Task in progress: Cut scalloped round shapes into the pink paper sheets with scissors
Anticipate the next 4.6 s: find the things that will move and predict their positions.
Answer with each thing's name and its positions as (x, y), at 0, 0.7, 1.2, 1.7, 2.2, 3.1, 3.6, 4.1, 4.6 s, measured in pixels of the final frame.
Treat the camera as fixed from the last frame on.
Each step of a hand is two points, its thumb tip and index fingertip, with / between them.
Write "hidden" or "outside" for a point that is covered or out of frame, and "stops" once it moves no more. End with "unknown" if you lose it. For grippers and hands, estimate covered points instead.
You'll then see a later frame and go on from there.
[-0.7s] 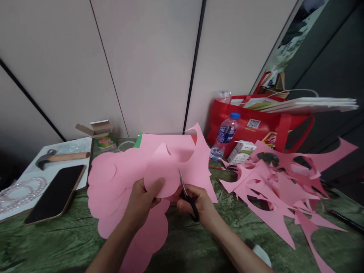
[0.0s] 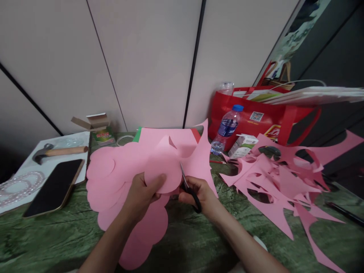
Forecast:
black-handled scissors: (189, 189) (188, 188) (187, 189) (188, 196) (187, 195) (178, 216) (173, 228) (176, 232) (172, 229)
pink paper circle: (163, 171) (163, 169) (162, 167) (162, 173) (169, 181) (145, 189) (137, 194) (136, 206) (134, 218)
pink paper sheet with curved cutouts: (198, 165) (196, 163) (195, 163) (202, 173) (211, 187) (190, 174) (191, 182) (181, 183) (178, 190)
left hand: (168, 175)/(156, 187) (167, 174)/(156, 188) (164, 171)/(157, 189) (156, 170)/(150, 154) (158, 211)/(155, 189) (141, 204)/(138, 202) (143, 202)/(144, 197) (144, 216)/(142, 219) (147, 215)/(156, 249)
right hand: (177, 197)/(178, 192) (176, 195)/(180, 193) (175, 197)/(177, 193) (173, 203)/(177, 202) (174, 194)/(180, 203) (159, 234)/(169, 223) (153, 260)/(161, 229) (163, 266)/(166, 236) (162, 262)/(167, 238)

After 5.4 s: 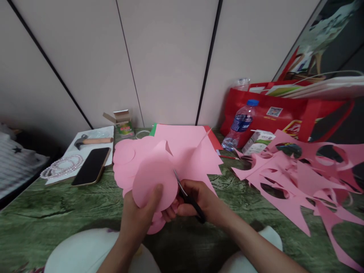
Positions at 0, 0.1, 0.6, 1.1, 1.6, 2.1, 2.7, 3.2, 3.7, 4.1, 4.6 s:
pink paper sheet with curved cutouts: (192, 167) (192, 167) (189, 166) (187, 167) (187, 167) (185, 168) (186, 168) (185, 169) (186, 171) (185, 172) (183, 174)
left hand: (164, 182)/(170, 210) (164, 182)/(171, 208) (164, 182)/(170, 211) (163, 184)/(168, 207) (161, 185)/(165, 199) (161, 183)/(162, 202) (161, 185)/(159, 195) (162, 185)/(161, 207) (162, 185)/(160, 203) (160, 183)/(159, 207) (159, 182)/(158, 205)
right hand: (180, 214)/(177, 204) (179, 214)/(177, 204) (178, 212)/(178, 204) (176, 214)/(177, 202) (175, 214)/(178, 202) (174, 216)/(179, 202) (175, 221)/(178, 201) (174, 217)/(181, 202) (175, 216)/(181, 203) (174, 212)/(180, 203) (173, 213)/(179, 205)

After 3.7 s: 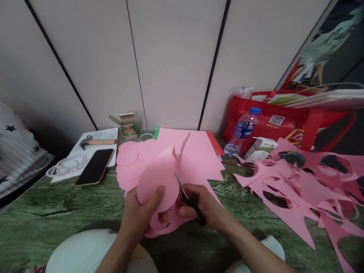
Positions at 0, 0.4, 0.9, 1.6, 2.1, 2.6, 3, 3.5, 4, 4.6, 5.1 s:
pink paper circle: (158, 186) (158, 185) (157, 184) (156, 183) (154, 176) (149, 177) (158, 186) stops
pink paper sheet with curved cutouts: (189, 174) (189, 176) (187, 177) (186, 179) (186, 180) (182, 182) (187, 181) (187, 181) (187, 181) (187, 181) (174, 208)
left hand: (166, 187)/(164, 205) (164, 185)/(163, 209) (163, 185)/(162, 207) (161, 183)/(161, 207) (165, 183)/(164, 199) (162, 181)/(166, 197) (167, 188)/(168, 200) (169, 189)/(168, 209) (168, 190)/(166, 211) (167, 189)/(165, 213) (166, 187)/(162, 215)
right hand: (178, 218)/(184, 206) (177, 215)/(183, 206) (176, 216)/(182, 208) (176, 211)/(184, 209) (174, 211)/(181, 208) (175, 219)/(178, 209) (178, 221)/(179, 207) (177, 221)/(182, 206) (177, 218)/(182, 206) (174, 215)/(181, 206) (175, 213)/(181, 206)

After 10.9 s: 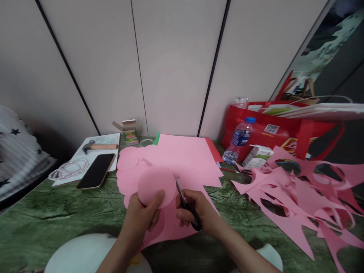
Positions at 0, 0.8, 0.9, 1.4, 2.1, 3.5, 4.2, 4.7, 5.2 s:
black-handled scissors: (183, 202) (183, 203) (183, 203) (184, 202) (184, 201) (185, 198) (193, 192) (197, 188) (187, 199)
pink paper circle: (157, 187) (155, 186) (156, 187) (159, 190) (159, 188) (155, 186) (167, 188) (166, 187) (163, 186)
pink paper sheet with curved cutouts: (170, 213) (170, 212) (170, 212) (170, 215) (170, 214) (170, 215) (176, 220) stops
left hand: (165, 190)/(154, 220) (164, 188)/(155, 219) (166, 190)/(152, 220) (169, 194)/(156, 219) (167, 192)/(153, 212) (163, 187)/(155, 215) (172, 193)/(169, 220) (171, 193)/(171, 208) (169, 191)/(169, 209)
right hand: (172, 217)/(178, 210) (171, 219)/(178, 212) (171, 218)/(177, 210) (172, 218)/(180, 207) (173, 213)/(178, 208) (174, 207)/(180, 206) (176, 199)/(183, 191) (182, 189)/(185, 185) (175, 210)/(178, 203)

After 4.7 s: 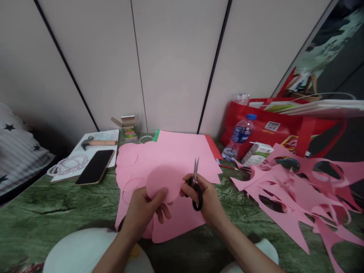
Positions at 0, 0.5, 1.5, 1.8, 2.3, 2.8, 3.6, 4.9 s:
black-handled scissors: (195, 184) (185, 195) (184, 196) (184, 195) (184, 195) (184, 196) (196, 186) (185, 194)
left hand: (170, 190)/(170, 204) (168, 187)/(167, 205) (167, 187)/(167, 208) (167, 188)/(167, 208) (166, 187)/(166, 206) (166, 187)/(165, 210) (171, 190)/(171, 211) (166, 188)/(164, 215)
right hand: (180, 185)/(183, 181) (173, 206)/(177, 199) (172, 211)/(179, 202) (172, 208)/(177, 201) (173, 210)/(177, 201) (172, 206)/(178, 202) (179, 189)/(183, 184) (172, 203)/(177, 198)

